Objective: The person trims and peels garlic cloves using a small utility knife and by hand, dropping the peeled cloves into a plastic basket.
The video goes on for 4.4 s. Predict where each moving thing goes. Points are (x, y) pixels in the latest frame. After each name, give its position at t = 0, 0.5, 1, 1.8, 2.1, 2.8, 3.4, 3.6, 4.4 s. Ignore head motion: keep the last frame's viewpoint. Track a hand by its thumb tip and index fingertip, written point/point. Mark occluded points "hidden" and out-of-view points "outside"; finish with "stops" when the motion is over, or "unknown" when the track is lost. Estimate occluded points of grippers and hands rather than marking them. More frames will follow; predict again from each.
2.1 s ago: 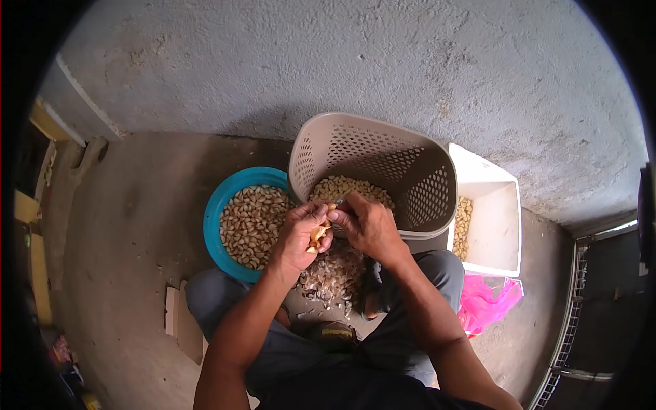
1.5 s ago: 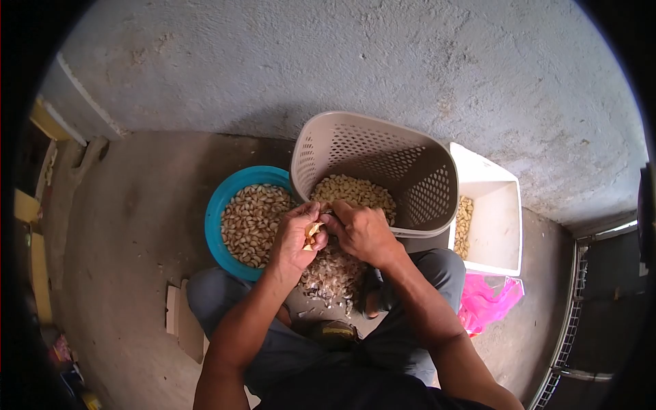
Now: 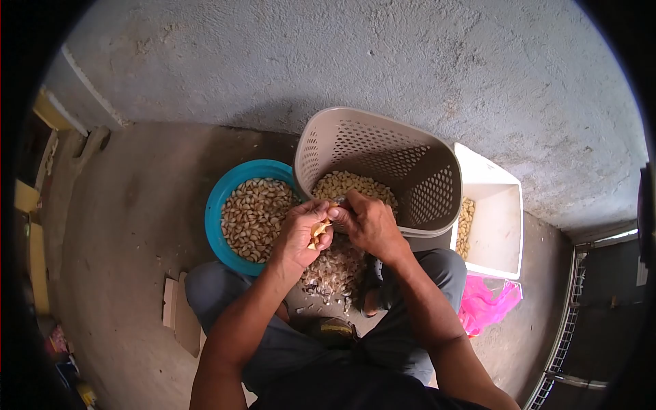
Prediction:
red utility knife: (341, 202) (336, 205) (331, 207) (341, 204) (333, 206) (340, 203) (340, 216) (346, 223) (371, 214)
garlic clove: (333, 205) (325, 211) (324, 212) (328, 206) (326, 209) (329, 207) (329, 211) (331, 213) (349, 224)
handful of garlic cloves: (319, 233) (317, 234) (315, 235) (316, 233) (316, 233) (319, 233) (316, 234) (316, 233) (331, 247)
left hand: (323, 206)/(329, 206) (319, 209)/(321, 210) (318, 212)/(321, 210) (319, 206)/(324, 207) (318, 204)/(325, 207) (320, 208)/(324, 208) (319, 205)/(326, 209) (321, 204)/(328, 210) (343, 222)/(345, 224)
right hand: (332, 212)/(350, 210) (326, 213)/(345, 213) (326, 216)/(343, 218) (331, 214)/(349, 212) (329, 217)/(347, 212) (331, 211)/(348, 210) (337, 238)/(349, 231) (354, 254)/(364, 245) (352, 213)/(363, 210)

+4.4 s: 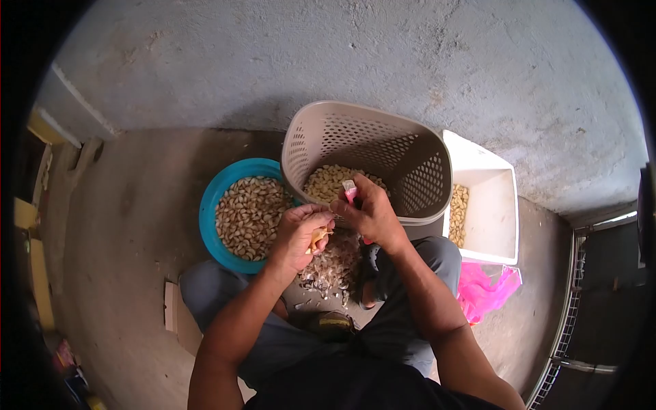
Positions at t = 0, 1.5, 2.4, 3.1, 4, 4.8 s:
red utility knife: (356, 203) (380, 280) (376, 273) (402, 245) (361, 278) (359, 278)
garlic clove: (334, 214) (359, 265) (354, 258) (382, 197) hidden hidden
handful of garlic cloves: (318, 238) (326, 299) (320, 263) (327, 276) (326, 275) (329, 271)
left hand: (328, 212)/(331, 214) (339, 277)/(339, 277) (330, 260)/(331, 253) (336, 257)/(338, 250) (329, 244)/(337, 249) (343, 253)/(347, 245)
right hand: (337, 203)/(348, 199) (367, 255)/(360, 253) (361, 251)/(356, 245) (399, 211)/(397, 200) (344, 248)/(344, 259) (354, 240)/(348, 250)

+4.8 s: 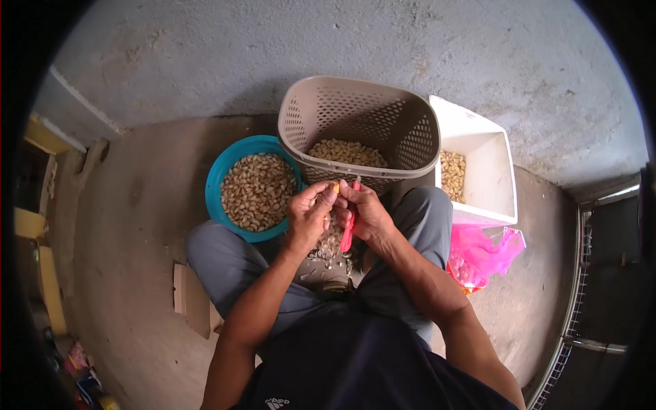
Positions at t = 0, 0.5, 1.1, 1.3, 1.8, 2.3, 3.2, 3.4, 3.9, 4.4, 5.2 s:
red utility knife: (351, 217) (349, 214) (344, 192) (343, 191) (344, 193) (349, 198) (359, 208) (353, 191) (350, 197) (351, 192) (356, 204)
garlic clove: (336, 189) (323, 187) (332, 194) (333, 194) (332, 195) (330, 198) (336, 198) (337, 196) (336, 198) (332, 198) (328, 195)
handful of garlic cloves: (321, 210) (312, 217) (314, 222) (316, 222) (316, 223) (319, 225) (325, 221) (327, 216) (320, 226) (325, 216) (321, 218)
left hand: (332, 190)/(337, 187) (314, 185)/(322, 188) (325, 194)/(332, 195) (326, 195)/(332, 196) (326, 195)/(332, 196) (325, 197)/(329, 199) (327, 195)/(331, 203) (329, 194)/(333, 201) (327, 196)/(329, 206) (328, 200)/(331, 204) (325, 201)/(327, 201)
right hand: (343, 181)/(338, 191) (329, 197)/(331, 198) (329, 204)/(342, 201) (330, 202)/(342, 200) (330, 203)/(343, 202) (330, 205)/(343, 204) (338, 204)/(336, 197) (339, 202)/(338, 192) (340, 205)/(338, 193) (338, 200)/(339, 192) (334, 195)/(333, 189)

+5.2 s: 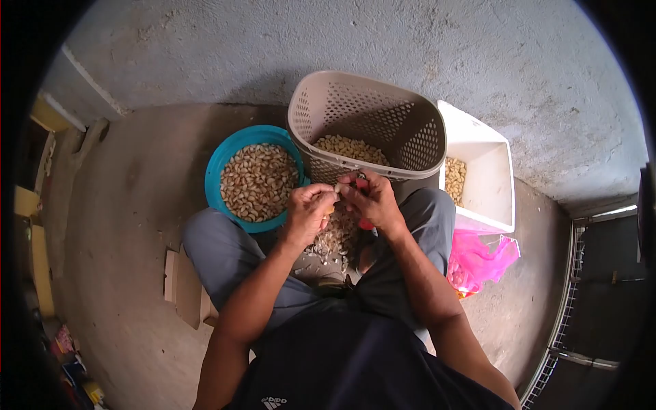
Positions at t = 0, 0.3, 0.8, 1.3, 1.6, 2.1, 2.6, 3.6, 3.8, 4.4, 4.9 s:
red utility knife: (364, 200) (358, 215) (355, 188) (364, 208) (361, 208) (359, 206) (370, 206) (358, 225) (354, 232) (369, 222) (349, 191)
garlic clove: (337, 189) (336, 187) (337, 190) (339, 195) (338, 193) (335, 195) (356, 174) hidden hidden hidden hidden
garlic clove: hidden hidden hidden hidden hidden hidden hidden (345, 186) (340, 193) (331, 192) (341, 194)
handful of garlic cloves: (328, 211) (325, 208) (329, 210) (326, 213) (326, 212) (327, 214) (324, 212) (318, 202) (317, 202) (314, 213) (325, 213)
left hand: (334, 195)/(335, 195) (331, 191)/(331, 192) (335, 193)/(336, 196) (332, 198)/(334, 199) (330, 196)/(334, 197) (331, 198)/(334, 198) (333, 195)/(333, 199) (338, 195)/(336, 181) (340, 196)/(343, 186) (322, 186)/(329, 186) (331, 188)/(337, 194)
right hand: (343, 188)/(342, 183) (340, 192)/(338, 189) (341, 196)/(341, 185) (340, 201)/(339, 197) (339, 197)/(338, 193) (339, 198)/(338, 195) (361, 169)/(356, 168) (354, 175)/(346, 192) (344, 181)/(338, 201) (350, 198)/(348, 191) (336, 203)/(351, 198)

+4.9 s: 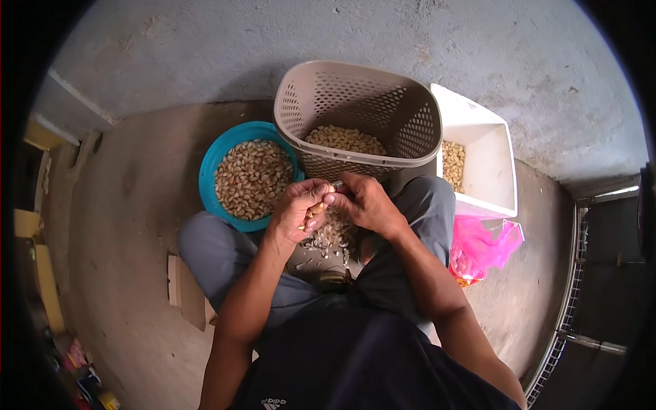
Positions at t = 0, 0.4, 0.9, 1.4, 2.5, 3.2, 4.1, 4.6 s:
red utility knife: (339, 186) (340, 186) (339, 190) (337, 192) (339, 194) hidden (349, 184) (359, 197)
left hand: (320, 184)/(327, 189) (320, 185)/(326, 191) (320, 188)/(329, 192) (320, 187)/(327, 190) (323, 190)/(329, 191) (324, 186)/(329, 192) (331, 187)/(334, 197) (333, 196)/(333, 198)
right hand: (327, 200)/(342, 193) (326, 201)/(340, 195) (326, 204)/(338, 197) (327, 203)/(340, 197) (327, 205)/(336, 199) (329, 206)/(341, 200) (339, 198)/(343, 188) (340, 197)/(346, 196)

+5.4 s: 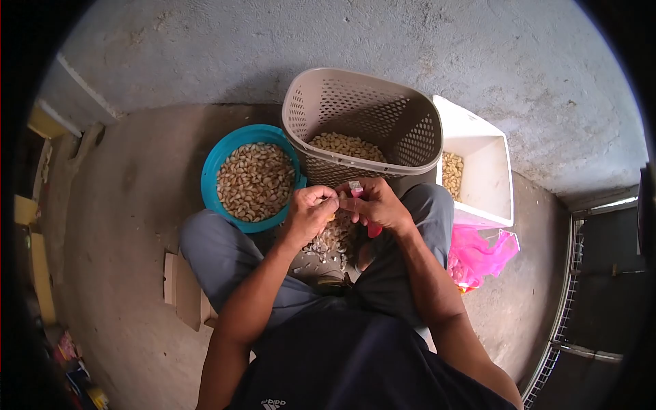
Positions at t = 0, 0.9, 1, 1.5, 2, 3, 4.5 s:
red utility knife: (364, 207) (372, 216) (371, 216) (370, 213) (391, 193) (356, 193) (374, 229)
garlic clove: (341, 198) (343, 194) (343, 196) (348, 188) (368, 131) hidden hidden
handful of garlic cloves: (329, 217) (318, 202) (319, 203) (322, 210) (328, 209) (326, 212) (317, 216)
left hand: (338, 201)/(337, 202) (336, 199)/(336, 195) (336, 200)/(339, 195) (337, 207)/(336, 208) (341, 206)/(345, 194) (331, 189)/(335, 194) (324, 183)/(329, 191)
right hand: (343, 203)/(338, 196) (348, 196)/(343, 184) (346, 198)/(341, 185) (349, 188)/(348, 178) (385, 156)/(390, 141) (345, 199)/(349, 190) (340, 196)/(344, 186)

